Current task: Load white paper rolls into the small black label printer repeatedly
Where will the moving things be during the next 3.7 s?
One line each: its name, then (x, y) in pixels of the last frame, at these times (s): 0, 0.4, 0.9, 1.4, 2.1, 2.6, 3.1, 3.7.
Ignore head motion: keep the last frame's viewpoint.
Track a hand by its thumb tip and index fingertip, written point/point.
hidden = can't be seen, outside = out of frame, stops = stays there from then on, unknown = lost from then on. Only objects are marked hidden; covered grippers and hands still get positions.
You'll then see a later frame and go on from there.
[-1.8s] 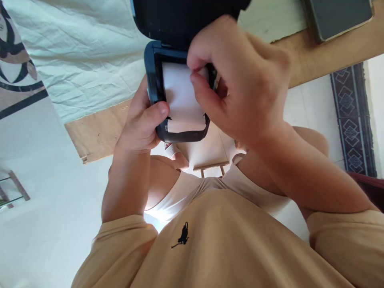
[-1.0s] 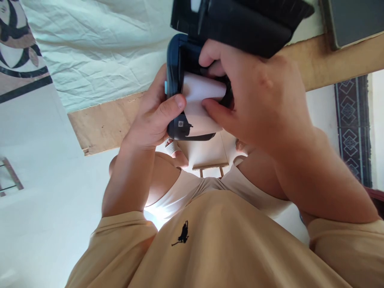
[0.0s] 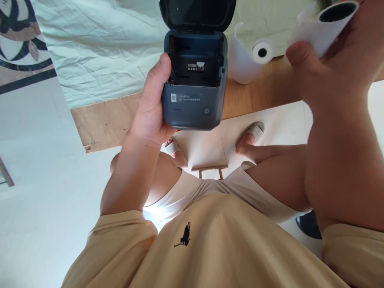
small black label printer: (195, 76) (197, 75) (197, 75) (200, 72) (199, 76) (201, 74) (201, 78) (196, 64)
white paper roll with wide black core: (324, 28) (303, 45) (307, 26) stops
white paper roll with narrow core: (252, 62) (252, 62) (252, 62) (249, 64) (248, 71) (248, 70) (220, 60) (203, 81)
left hand: (164, 50)/(208, 51) (166, 53)/(207, 55) (163, 56)/(201, 55) (167, 56)/(204, 63) (176, 64)/(198, 54) (183, 64)/(199, 49) (194, 81)/(195, 67) (189, 81)/(189, 61)
right hand: (283, 57)/(309, 26) (295, 66)/(294, 29) (294, 65)/outside (243, 77)/(242, 56) (244, 86)/(237, 55) (247, 87)/(240, 42) (220, 75)/(219, 38) (210, 104)/(211, 104)

